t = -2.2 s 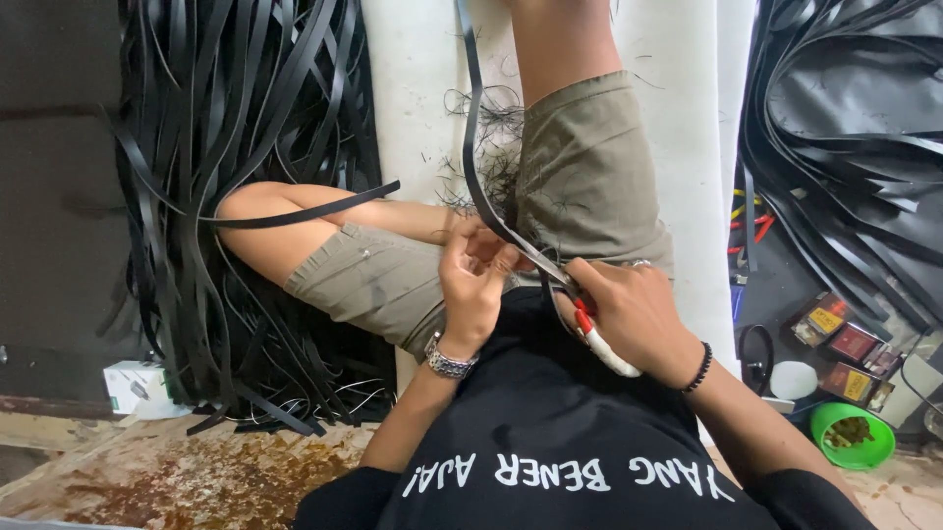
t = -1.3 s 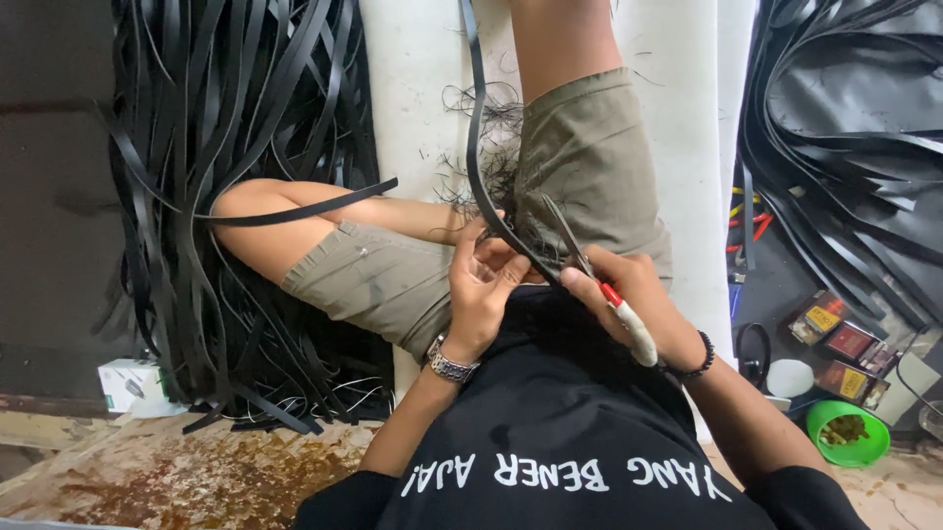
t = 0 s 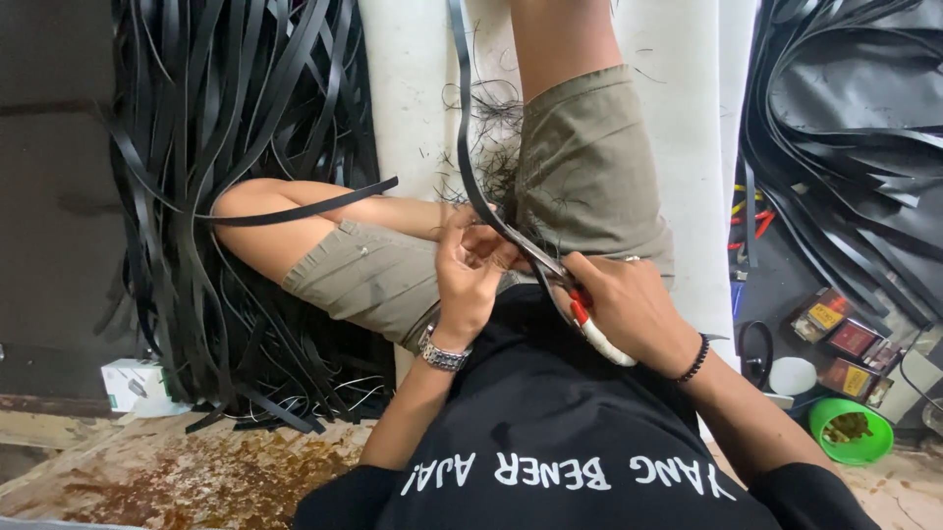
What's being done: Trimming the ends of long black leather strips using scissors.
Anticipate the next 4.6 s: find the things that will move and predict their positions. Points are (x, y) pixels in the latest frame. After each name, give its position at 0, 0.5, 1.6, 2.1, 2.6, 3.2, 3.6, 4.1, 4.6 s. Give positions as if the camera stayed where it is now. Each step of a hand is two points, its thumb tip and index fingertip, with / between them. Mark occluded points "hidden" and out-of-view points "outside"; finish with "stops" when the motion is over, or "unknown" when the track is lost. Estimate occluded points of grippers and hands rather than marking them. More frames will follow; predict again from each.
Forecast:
scissors with red and white handles: (572, 291) (586, 288) (571, 290) (566, 286) (602, 281) (606, 295) (568, 288) (563, 282) (591, 284)
long black leather strip: (483, 209) (490, 220) (486, 214) (492, 220) (501, 230) (510, 235) (509, 233) (512, 240) (526, 247)
left hand: (502, 244)/(479, 207) (516, 251)/(492, 212) (511, 243)/(482, 199) (527, 256)/(501, 213) (526, 258)/(501, 215) (485, 218)/(459, 180) (503, 238)/(477, 200) (520, 253)/(494, 212) (523, 254)/(498, 211)
right hand: (568, 295)/(580, 287) (566, 281)/(583, 284) (563, 291)/(577, 289) (559, 287)/(576, 283) (564, 276)/(582, 281) (582, 292)/(597, 286) (556, 289)/(574, 282) (556, 285)/(569, 278) (559, 274)/(581, 285)

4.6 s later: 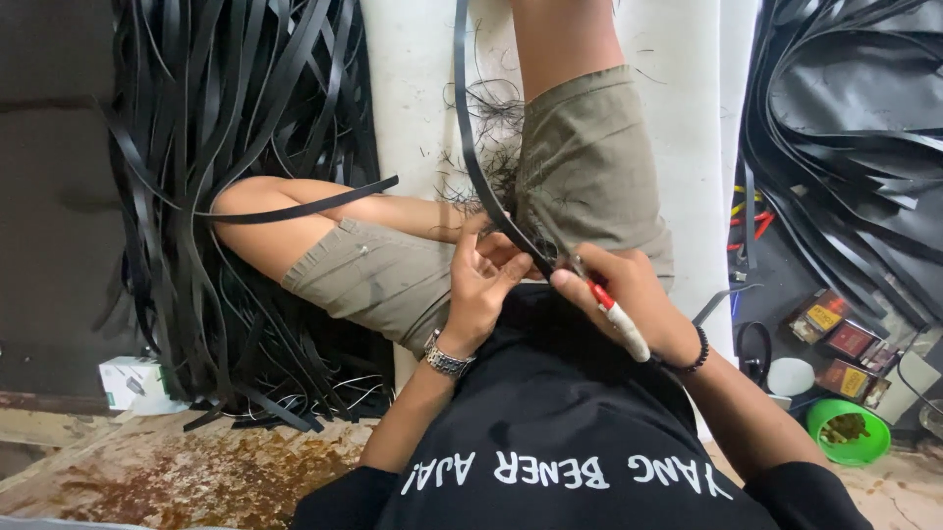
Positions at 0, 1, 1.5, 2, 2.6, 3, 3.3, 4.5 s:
scissors with red and white handles: (592, 286) (565, 282) (564, 281) (579, 288) (574, 288) (567, 287) stops
long black leather strip: (528, 247) (528, 257) (534, 261) (537, 261) (547, 285) (555, 303) (560, 329) (578, 383)
left hand: (525, 255)/(500, 211) (503, 234)/(472, 191) (519, 250)/(490, 206) (521, 250)/(497, 205) (498, 223)/(464, 183) (511, 240)/(481, 195) (521, 248)/(496, 205) (506, 233)/(471, 185)

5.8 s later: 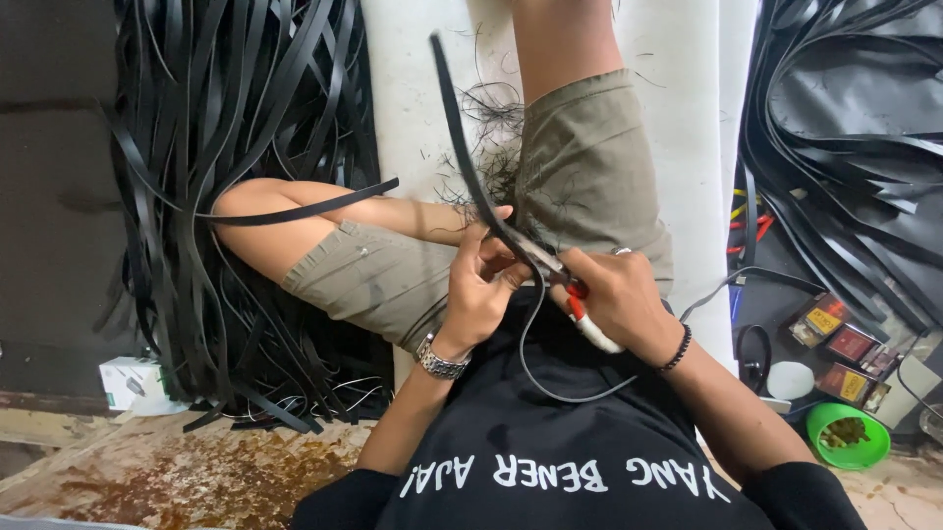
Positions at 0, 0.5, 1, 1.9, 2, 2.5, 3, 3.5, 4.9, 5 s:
scissors with red and white handles: (570, 287) (567, 296) (576, 290) (572, 289) (572, 289) (571, 283) (589, 284) (584, 293) (568, 276) (568, 273)
long black leather strip: (560, 397) (560, 404) (559, 407) (544, 417) (544, 417) (542, 419) (542, 416) (544, 414) stops
left hand: (535, 263)/(508, 207) (518, 256)/(500, 197) (497, 236)/(464, 179) (533, 257)/(506, 202) (533, 258)/(508, 202) (543, 269)/(523, 213) (539, 269)/(518, 212) (485, 228)/(465, 178) (520, 247)/(502, 198) (525, 251)/(509, 200)
right hand: (559, 284)/(570, 284) (548, 295)/(556, 292) (565, 285)/(571, 273) (569, 286)/(574, 281) (570, 287)/(574, 280) (569, 286)/(574, 279) (559, 279)/(567, 281) (551, 285)/(560, 283) (563, 271)/(569, 263) (560, 271)/(570, 261)

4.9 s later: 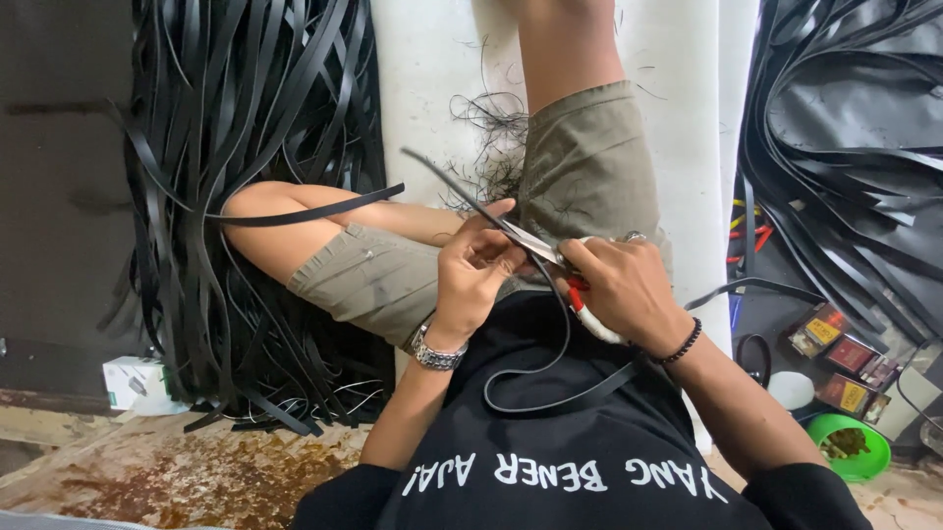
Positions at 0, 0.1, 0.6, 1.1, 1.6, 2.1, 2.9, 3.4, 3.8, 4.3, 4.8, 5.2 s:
scissors with red and white handles: (570, 278) (570, 275) (591, 276) (591, 270) (556, 275) stops
left hand: (524, 249)/(507, 201) (529, 253)/(514, 203) (536, 257)/(524, 210) (474, 214)/(463, 176) (492, 224)/(475, 189) (503, 235)/(492, 196) (511, 241)/(502, 202) (512, 243)/(505, 207) (521, 248)/(522, 218) (491, 228)/(475, 210) (499, 238)/(480, 218) (502, 242)/(481, 219)
right hand: (566, 274)/(572, 266) (563, 274)/(573, 264) (555, 266)/(565, 269) (560, 266)/(574, 275) (544, 273)/(558, 267) stops

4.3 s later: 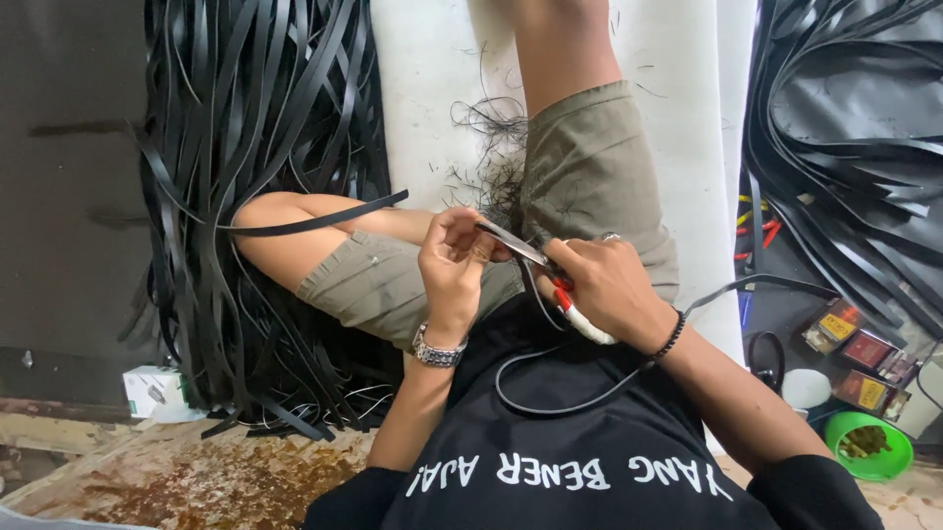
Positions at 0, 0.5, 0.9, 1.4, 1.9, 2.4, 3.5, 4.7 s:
scissors with red and white handles: (557, 277) (558, 277) (560, 276) (576, 274) (569, 304) (563, 301) (564, 298) (573, 296)
left hand: (489, 231)/(474, 214) (497, 240)/(479, 221) (500, 244)/(479, 222) (471, 233)/(485, 227) (483, 246)/(499, 245) (486, 251)/(502, 249) stops
right hand: (543, 277)/(557, 272) (546, 276)/(557, 273) (546, 276)/(559, 274) (546, 262)/(556, 266) (545, 295)/(551, 287) (552, 291)/(548, 285) (548, 292)/(551, 288) (560, 291)/(565, 290)

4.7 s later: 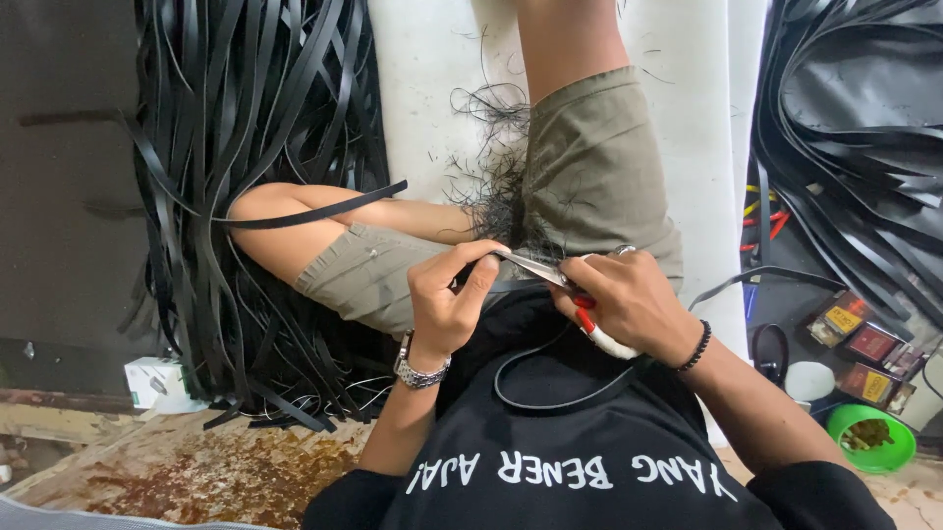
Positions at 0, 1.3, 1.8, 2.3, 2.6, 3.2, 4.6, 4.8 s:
scissors with red and white handles: (576, 293) (583, 297) (584, 298) (600, 277) (607, 235) stops
long black leather strip: (560, 406) (561, 406) (561, 407) (561, 405) (562, 412) (493, 365) (108, 93) (121, 62)
left hand: (493, 248)/(509, 247) (498, 263)/(511, 256) (500, 267)/(510, 260) (494, 258)/(507, 256) (472, 237)/(480, 221) (211, 154)/(221, 159) unknown
right hand: (562, 287)/(568, 286) (571, 295)/(580, 295) (569, 295)/(580, 293) (577, 273)/(586, 257) (601, 254)/(614, 212) (584, 396)/(595, 392) (367, 152)/(408, 141) outside

